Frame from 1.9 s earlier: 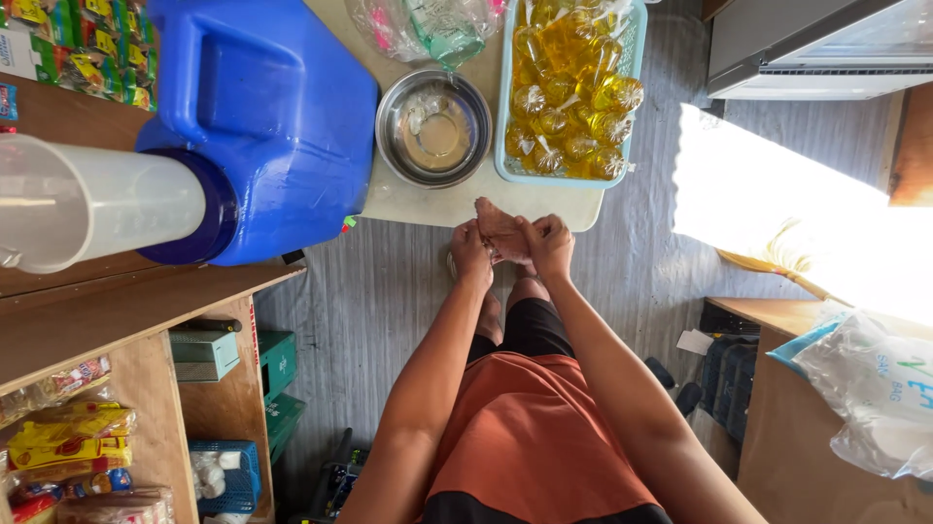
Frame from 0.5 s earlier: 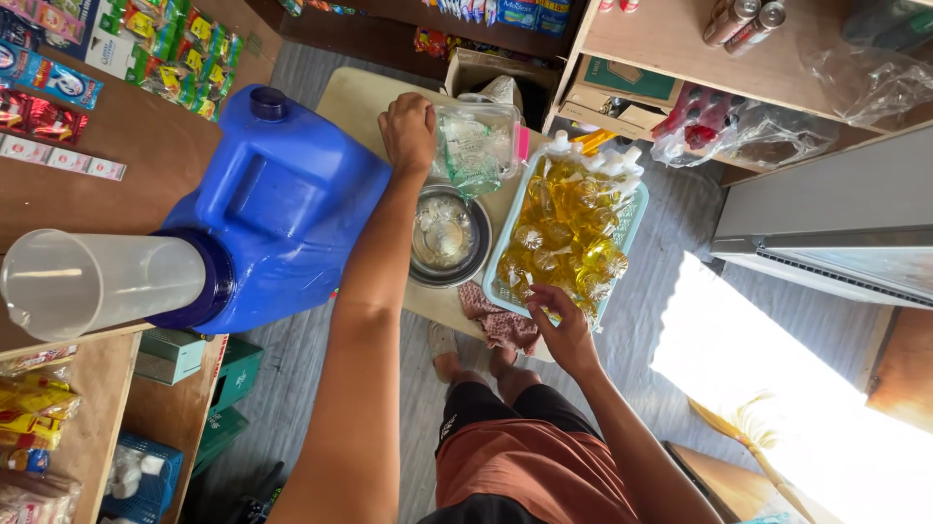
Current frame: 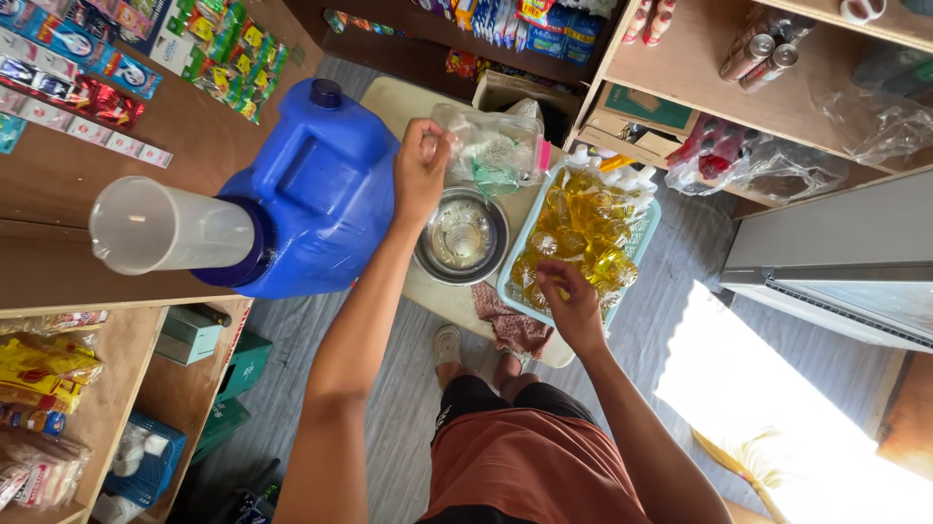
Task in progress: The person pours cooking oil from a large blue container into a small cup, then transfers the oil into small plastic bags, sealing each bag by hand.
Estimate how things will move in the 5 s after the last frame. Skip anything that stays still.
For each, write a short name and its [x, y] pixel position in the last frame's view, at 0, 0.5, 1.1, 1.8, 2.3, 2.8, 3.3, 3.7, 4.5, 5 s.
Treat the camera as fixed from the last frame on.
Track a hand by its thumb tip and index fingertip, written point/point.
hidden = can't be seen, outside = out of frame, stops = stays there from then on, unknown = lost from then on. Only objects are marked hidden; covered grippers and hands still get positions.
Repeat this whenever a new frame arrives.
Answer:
small clear plastic bag: [455, 138] [444, 269] [423, 294] [423, 299] [436, 313] [432, 271] [433, 292] [449, 290] [443, 279] [434, 279]
left hand: [451, 137]/[441, 137] [425, 259]/[427, 248] [400, 285]/[405, 278] [405, 313]/[397, 303] [426, 301]/[426, 298] [384, 280]/[377, 271] [395, 285]/[394, 277] [429, 325]/[432, 323] [417, 306]/[418, 263] [374, 264]/[367, 241]
right hand: [539, 276]/[539, 265] [446, 286]/[483, 235] [456, 279]/[451, 282] [440, 295]/[463, 299] [413, 349]/[439, 319] [458, 299]/[457, 297] [418, 314]/[432, 296] [468, 298]/[459, 293] [493, 286]/[485, 279] [518, 292]/[503, 291]

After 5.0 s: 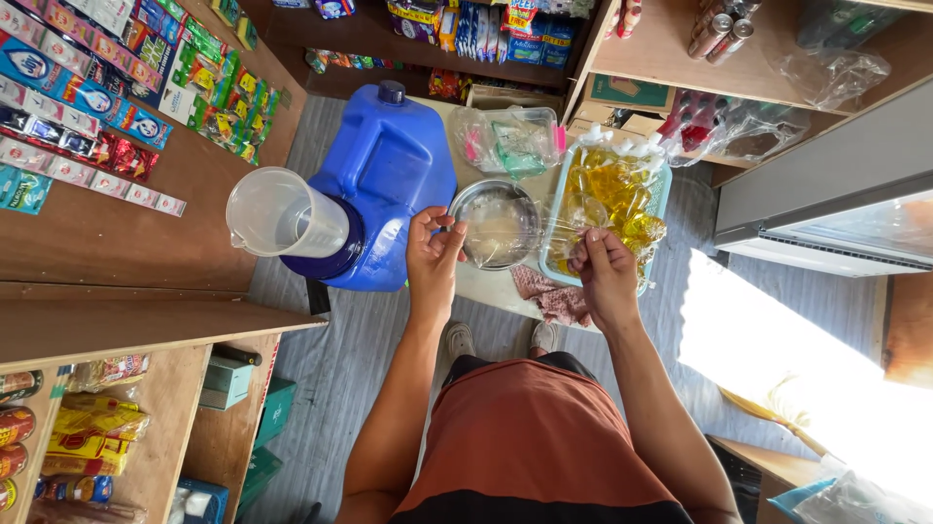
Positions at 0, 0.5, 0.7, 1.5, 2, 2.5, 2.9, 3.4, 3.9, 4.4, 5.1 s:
small clear plastic bag: [518, 234] [520, 229] [524, 236] [534, 238] [530, 265] [532, 242] [541, 254] [536, 256] [538, 238] [526, 255] [510, 301]
left hand: [465, 227]/[451, 209] [487, 228]/[484, 218] [518, 238]/[514, 228] [525, 251]/[520, 242] [521, 252]/[527, 247] [531, 256]/[520, 251] [533, 272]/[538, 257] [531, 282]/[534, 266] [537, 272]/[539, 261] [512, 279]/[521, 277] [496, 312]/[506, 309]
right hand: [594, 233]/[579, 236] [575, 237]/[604, 216] [517, 262]/[524, 249] [560, 245]/[549, 246] [536, 254]/[527, 258] [539, 257]/[548, 247] [545, 256]/[555, 251] [548, 254]/[551, 248] [545, 259]/[549, 247] [547, 267]/[542, 269] [519, 306]/[527, 303]

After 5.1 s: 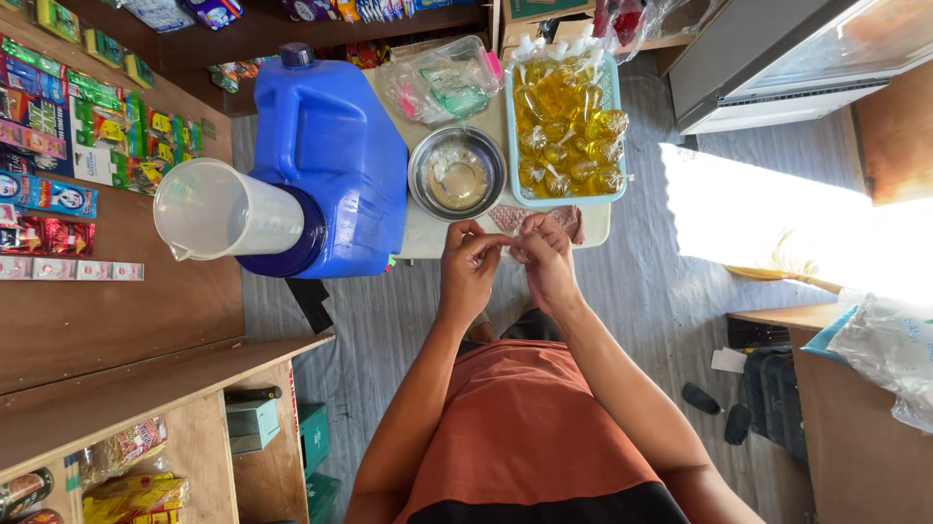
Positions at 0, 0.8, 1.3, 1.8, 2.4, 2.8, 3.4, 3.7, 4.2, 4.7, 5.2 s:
small clear plastic bag: [510, 240] [514, 235] [515, 230] [528, 218] [564, 160] [554, 165] [567, 159] stops
translucent plastic measuring cup: [224, 211] [224, 211] [224, 211] [224, 211] [224, 211] [224, 211] [224, 211] [234, 212] [310, 264] [416, 304] [409, 277]
left hand: [502, 252]/[511, 245] [513, 265]/[518, 227] [522, 251]/[524, 245] [532, 226]/[545, 212] [572, 166]/[575, 157] [566, 185]/[567, 172] [460, 225]/[434, 194] [274, 232]/[140, 188] [343, 302]/[226, 237] [420, 337]/[389, 275] [382, 265]/[376, 266]
right hand: [522, 238]/[528, 232] [525, 255]/[520, 237] [537, 243]/[536, 238] [555, 223]/[552, 214] [586, 167]/[582, 161] [578, 191]/[576, 183] [497, 223]/[492, 216] [415, 273]/[406, 267] [402, 298]/[394, 275] [429, 294]/[420, 281] [403, 263]/[413, 257]

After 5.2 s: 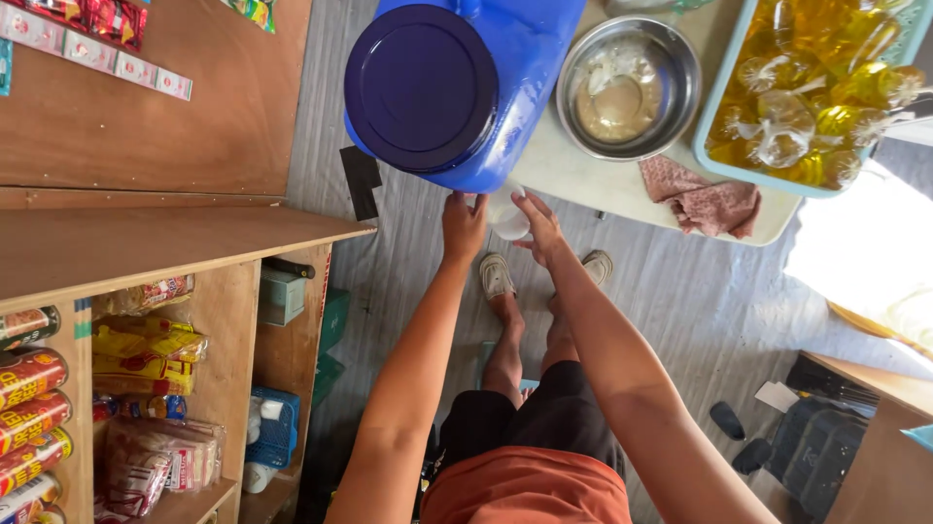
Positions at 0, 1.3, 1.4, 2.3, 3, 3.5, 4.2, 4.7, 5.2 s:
translucent plastic measuring cup: [506, 213] [493, 205] [492, 205] [492, 206] [484, 200] [493, 198] stops
left hand: [489, 188]/[476, 185] [476, 181]/[468, 179] [469, 180]/[464, 183] [474, 187]/[460, 188] [470, 205]/[468, 191] [480, 192]/[465, 183] stops
right hand: [516, 195]/[522, 189] [501, 180]/[500, 177] [501, 182]/[503, 179] [508, 186]/[506, 185] [496, 217]/[513, 200] [506, 211]/[506, 194] [513, 212]/[529, 199] [511, 210]/[526, 193] [509, 215]/[532, 198]

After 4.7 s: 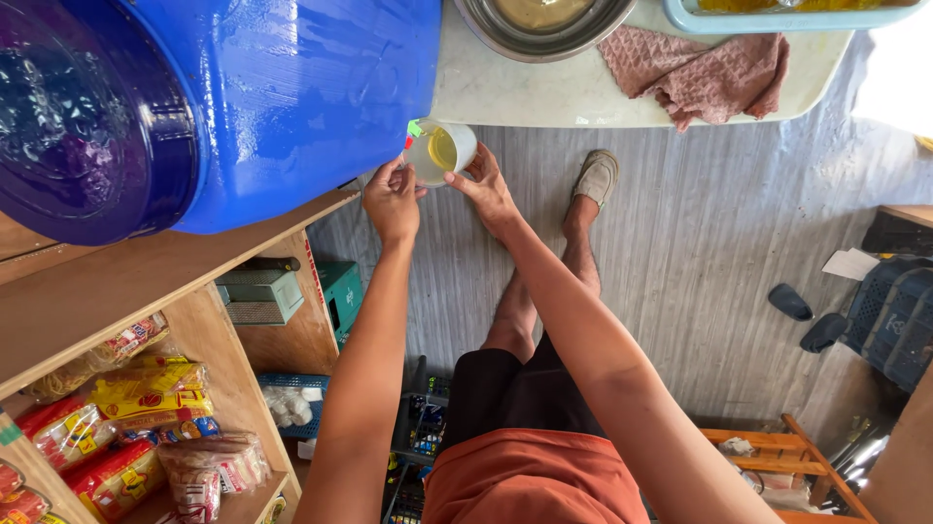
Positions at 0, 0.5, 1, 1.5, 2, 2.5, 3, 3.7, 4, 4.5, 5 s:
left hand: [411, 166]/[407, 153] [415, 162]/[410, 151] [418, 160]/[413, 151] [421, 160]/[415, 149] [420, 138]/[411, 133] [406, 125]/[417, 127] [404, 129]/[414, 131] [402, 127]/[418, 132] [406, 129]/[414, 128] [401, 127]/[418, 140] [406, 128]/[418, 142]

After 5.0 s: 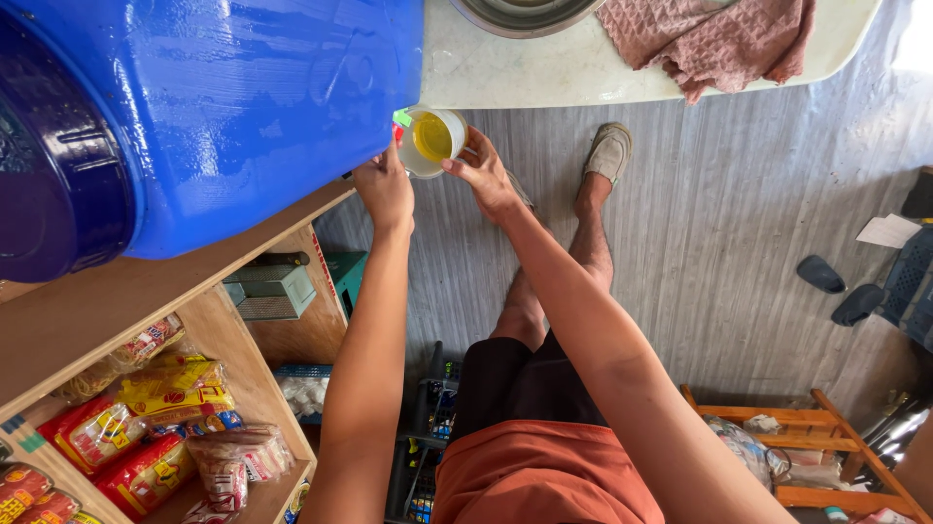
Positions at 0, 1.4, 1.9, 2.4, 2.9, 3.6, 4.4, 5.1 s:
translucent plastic measuring cup: [430, 140] [429, 145] [428, 148] [430, 150] [432, 151] [440, 156] [433, 229] hidden
left hand: [385, 132]/[399, 144] [378, 140]/[392, 145] [378, 146]/[386, 145] [387, 144]/[388, 141] [384, 145]/[387, 143] [392, 146]/[395, 143] [468, 289]/[378, 207] unknown
right hand: [446, 164]/[461, 126] [448, 164]/[461, 129] [448, 168]/[458, 133] [449, 167]/[461, 134] [453, 167]/[461, 135] [462, 173]/[469, 143] [465, 252]/[466, 194] unknown

